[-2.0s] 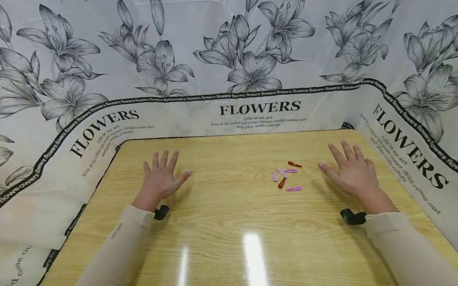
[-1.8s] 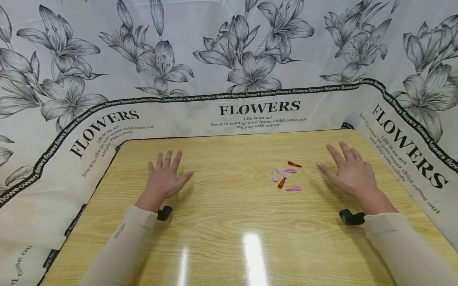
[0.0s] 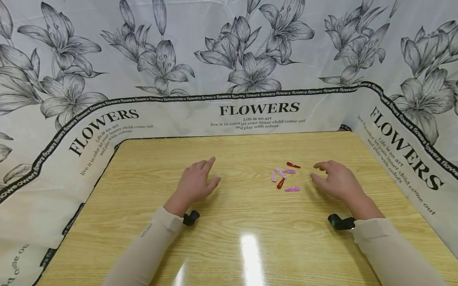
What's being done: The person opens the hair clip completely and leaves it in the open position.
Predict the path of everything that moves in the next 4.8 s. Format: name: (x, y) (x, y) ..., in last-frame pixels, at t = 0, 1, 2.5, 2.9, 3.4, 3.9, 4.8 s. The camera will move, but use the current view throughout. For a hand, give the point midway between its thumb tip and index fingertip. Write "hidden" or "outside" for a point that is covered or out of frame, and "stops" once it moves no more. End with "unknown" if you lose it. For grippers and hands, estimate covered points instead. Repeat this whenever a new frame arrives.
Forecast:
left hand: (225, 167) (239, 173) (264, 186) (269, 189) (277, 192) (284, 192) (291, 191)
right hand: (319, 171) (311, 177) (306, 185) stops

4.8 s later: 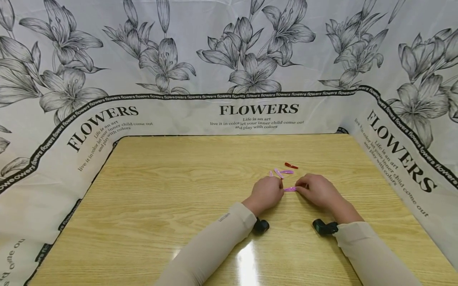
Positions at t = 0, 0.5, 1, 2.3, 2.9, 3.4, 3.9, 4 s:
pink snap hair clip: (291, 189) (290, 189) (290, 189) (286, 179) (271, 175) (260, 175) (254, 174) (251, 174)
left hand: (289, 191) (288, 191) (288, 191) (285, 180) (272, 175) (262, 175) (255, 174) (252, 174)
right hand: (302, 187) (301, 188) (301, 188) (296, 179) (283, 176) (274, 175) (267, 176) (264, 176)

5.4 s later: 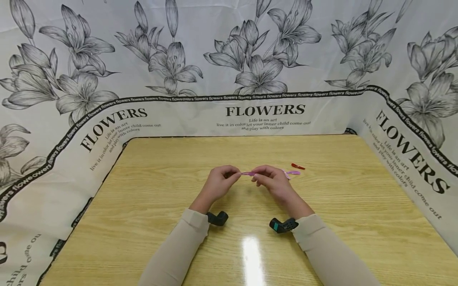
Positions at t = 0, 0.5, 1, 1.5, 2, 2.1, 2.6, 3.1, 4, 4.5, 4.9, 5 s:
pink snap hair clip: (248, 173) (248, 174) (248, 174) (248, 174) (248, 174) (248, 174) (250, 175) (249, 175) (245, 177) (243, 183) (241, 186) (241, 186)
left hand: (248, 173) (249, 174) (248, 174) (248, 175) (249, 175) (249, 175) (250, 174) (250, 174) (247, 175) (245, 180) (243, 185) (243, 186)
right hand: (259, 174) (260, 174) (260, 173) (260, 173) (261, 173) (261, 173) (261, 173) (261, 172) (258, 175) (255, 182) stops

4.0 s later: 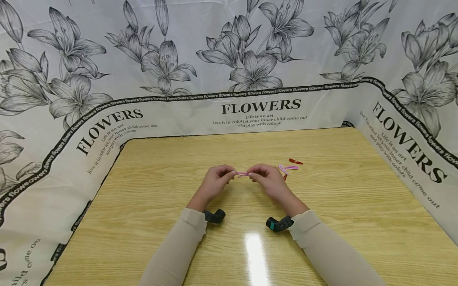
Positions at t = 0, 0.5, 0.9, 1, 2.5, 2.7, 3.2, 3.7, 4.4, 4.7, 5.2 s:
pink snap hair clip: (242, 174) (240, 180) (239, 184) (239, 184) (239, 189) stops
left hand: (244, 172) (242, 178) (240, 183) (240, 183) (239, 188) (239, 188) (239, 187) (239, 187) (238, 186) (239, 185) (246, 184)
right hand: (255, 172) (252, 179) (251, 182) (251, 182) (251, 187) (251, 187) (251, 187) (251, 187) (252, 186) (253, 185) (256, 181)

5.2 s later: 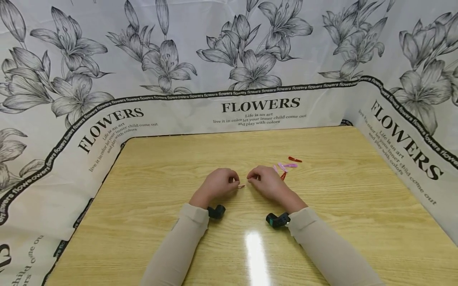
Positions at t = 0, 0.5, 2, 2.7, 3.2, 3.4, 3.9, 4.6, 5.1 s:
left hand: (246, 182) (255, 178) (272, 177) (277, 179) (278, 174) (278, 174) (279, 174) (280, 174) (278, 169)
right hand: (255, 179) (263, 172) (282, 161) (282, 164) (281, 165) (282, 165) (283, 165) (288, 165) (287, 160)

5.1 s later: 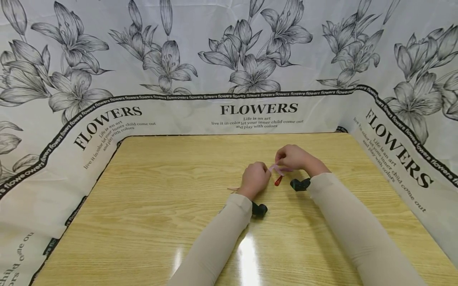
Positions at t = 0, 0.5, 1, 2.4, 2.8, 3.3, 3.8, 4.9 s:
light pink snap hair clip: (272, 168) (269, 164) (265, 163) (243, 167) (239, 169) (238, 170) (234, 169) (233, 169)
left hand: (275, 172) (269, 169) (264, 162) (245, 166) (241, 169) (240, 170) (237, 168) (235, 168)
right hand: (284, 163) (281, 163) (277, 164) (256, 168) (253, 170) (252, 171) (248, 169) (247, 169)

